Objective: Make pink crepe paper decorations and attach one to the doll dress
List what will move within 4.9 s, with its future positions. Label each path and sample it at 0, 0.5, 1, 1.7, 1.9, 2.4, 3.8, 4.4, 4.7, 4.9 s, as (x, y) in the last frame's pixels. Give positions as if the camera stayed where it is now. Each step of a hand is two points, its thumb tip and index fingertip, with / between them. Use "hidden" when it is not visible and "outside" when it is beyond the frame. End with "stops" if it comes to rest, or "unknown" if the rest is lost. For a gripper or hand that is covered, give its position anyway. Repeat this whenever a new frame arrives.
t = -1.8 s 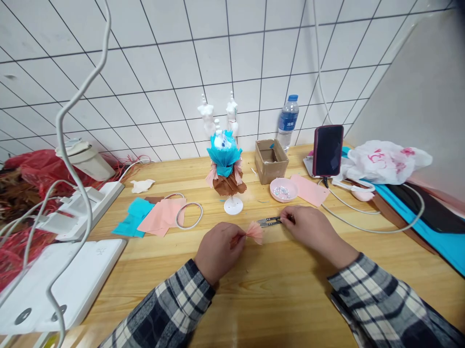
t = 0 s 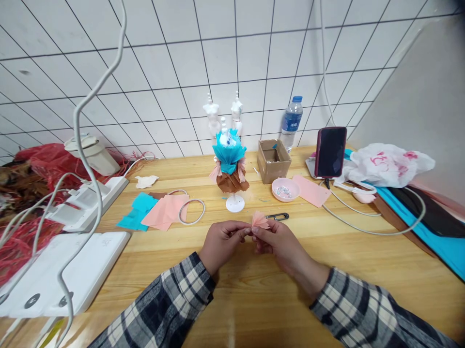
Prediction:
pink crepe paper bow: (257, 223) (255, 224) (248, 217) (261, 252) (260, 248) (252, 227) (248, 220) (256, 231) stops
left hand: (250, 229)/(254, 231) (250, 228)/(250, 231) (244, 221)/(245, 222) (245, 244)/(255, 250) (247, 242)/(249, 246) (247, 229)/(247, 233) (247, 228)/(247, 233) (256, 233)/(254, 243) stops
right hand: (252, 227)/(255, 234) (250, 228)/(252, 232) (248, 231)/(244, 228) (261, 235)/(259, 239) (260, 236)/(258, 239) (256, 239)/(252, 236) (259, 239)/(250, 226) (253, 240)/(251, 231) (255, 237)/(253, 233) (253, 235)/(254, 234)

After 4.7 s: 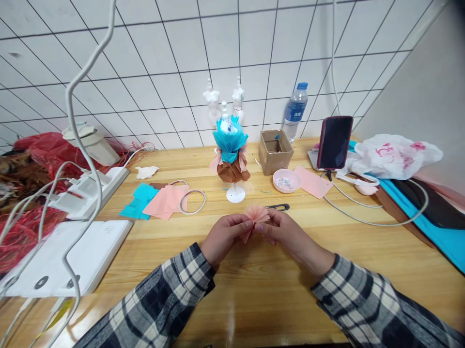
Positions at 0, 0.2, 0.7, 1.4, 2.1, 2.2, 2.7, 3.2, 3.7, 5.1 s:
pink crepe paper bow: (255, 220) (255, 220) (255, 220) (259, 217) (239, 230) (236, 227) (241, 219) (242, 223) (230, 211) (241, 219)
black thread snips: (277, 207) (277, 207) (277, 207) (277, 207) (277, 207) (277, 207) (277, 207) (277, 207) (270, 210) (266, 215)
left hand: (254, 222)/(252, 233) (255, 223)/(252, 234) (256, 224)/(252, 234) (256, 222)/(255, 226) (246, 224)/(256, 231) (244, 221)/(251, 228) (247, 224)/(247, 221) (251, 230)/(252, 232) (239, 219)/(241, 220) (248, 225)/(253, 219)
right hand: (254, 225)/(253, 222) (253, 223)/(253, 223) (252, 224)/(255, 224) (255, 221)/(254, 214) (262, 237)/(250, 239) (263, 232)/(254, 227) (250, 226)/(253, 230) (251, 226)/(254, 230) (276, 215)/(273, 209) (252, 223)/(254, 225)

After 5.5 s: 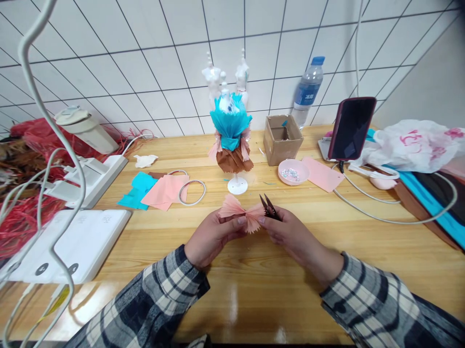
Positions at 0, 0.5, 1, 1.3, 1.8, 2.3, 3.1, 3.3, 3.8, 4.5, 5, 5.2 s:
pink crepe paper bow: (243, 213) (241, 211) (238, 219) (239, 221) (244, 213) (226, 203) (229, 208) stops
black thread snips: (270, 210) (269, 213) (269, 217) (272, 214) (275, 214) (264, 207) (254, 224) stops
left hand: (248, 220)/(253, 217) (248, 218)/(254, 218) (249, 219)/(243, 220) (252, 221)/(250, 211) (250, 218)/(254, 217) (242, 211)/(242, 215) (246, 214)/(243, 222) (246, 215)/(245, 221) stops
right hand: (255, 216)/(259, 219) (253, 221)/(256, 221) (254, 223)/(254, 224) (255, 220)/(258, 222) (256, 216)/(259, 221) (268, 208)/(261, 223) (255, 222)/(259, 241) stops

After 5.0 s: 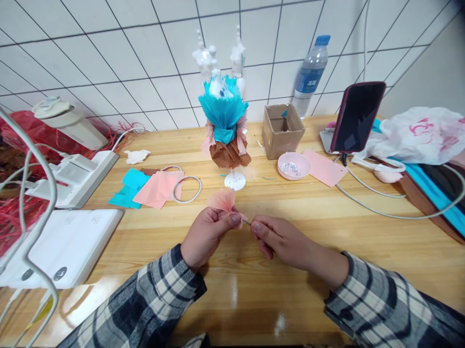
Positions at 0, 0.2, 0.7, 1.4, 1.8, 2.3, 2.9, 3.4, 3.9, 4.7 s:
pink crepe paper bow: (228, 207) (228, 207) (228, 208) (234, 204) (248, 223) (246, 218) (247, 220) (246, 221) (233, 205) (219, 202)
black thread snips: (251, 224) (250, 225) (250, 226) (274, 216) (279, 209) (277, 210) (279, 201) (293, 209) stops
left hand: (243, 216)/(242, 218) (243, 216)/(241, 217) (244, 218)/(243, 220) (243, 217)/(241, 214) (258, 234)/(255, 229) (252, 217)/(252, 226) (256, 230)/(252, 229) (247, 227)/(246, 209) (235, 204)/(241, 202) (220, 201)/(222, 198)
right hand: (251, 224)/(258, 243) (250, 223)/(259, 242) (250, 226)/(261, 244) (254, 222)/(255, 216) (261, 214)/(263, 215) (258, 215)/(263, 218) (277, 202)/(274, 194) (258, 222)/(257, 224) (248, 206)/(249, 201) (247, 182)/(250, 183)

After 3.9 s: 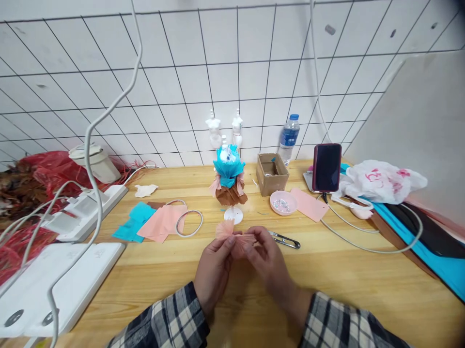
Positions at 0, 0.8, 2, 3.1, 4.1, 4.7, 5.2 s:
pink crepe paper bow: (235, 239) (222, 236) (201, 220) (245, 251) (242, 255) (240, 242) (238, 240)
small blue paper strip: hidden hidden (222, 230) (244, 255) (243, 255) (242, 241) (238, 241)
left hand: (236, 238)/(242, 236) (223, 235)/(225, 232) (209, 221)/(209, 219) (248, 260)/(249, 260) (243, 253)/(240, 266) (247, 250)/(247, 243) (238, 239)/(234, 243)
right hand: (247, 240)/(248, 235) (246, 217)/(249, 218) (225, 230)/(227, 232) (247, 257)/(246, 263) (248, 253)/(247, 259) (249, 242)/(252, 244) (243, 251)/(243, 246)

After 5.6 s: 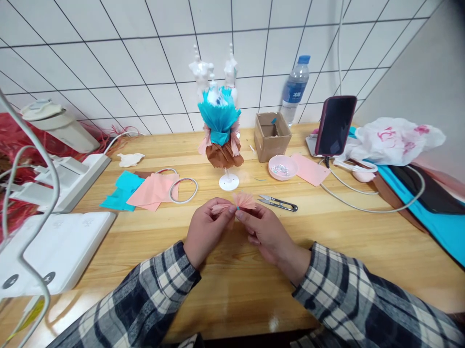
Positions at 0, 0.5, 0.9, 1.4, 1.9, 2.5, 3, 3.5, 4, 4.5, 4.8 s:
pink crepe paper bow: (238, 206) (235, 209) (236, 210) (243, 208) (236, 210) (238, 213) stops
left hand: (238, 208)/(234, 212) (235, 210)/(233, 213) (236, 213)/(234, 224) (240, 214)/(239, 212) (238, 210)/(238, 211) (240, 212)/(240, 213) (239, 216)/(243, 216) (241, 214)/(240, 217) (242, 212)/(241, 219) (239, 213)/(240, 217) (243, 216)/(240, 217)
right hand: (235, 211)/(239, 213) (237, 210)/(240, 215) (235, 216)/(238, 214) (238, 211)/(245, 208) (240, 211)/(242, 211) (238, 211)/(242, 215) (238, 217)/(243, 212) (240, 213)/(250, 218) (241, 214)/(254, 219) (240, 214)/(250, 220) (241, 215)/(247, 221)

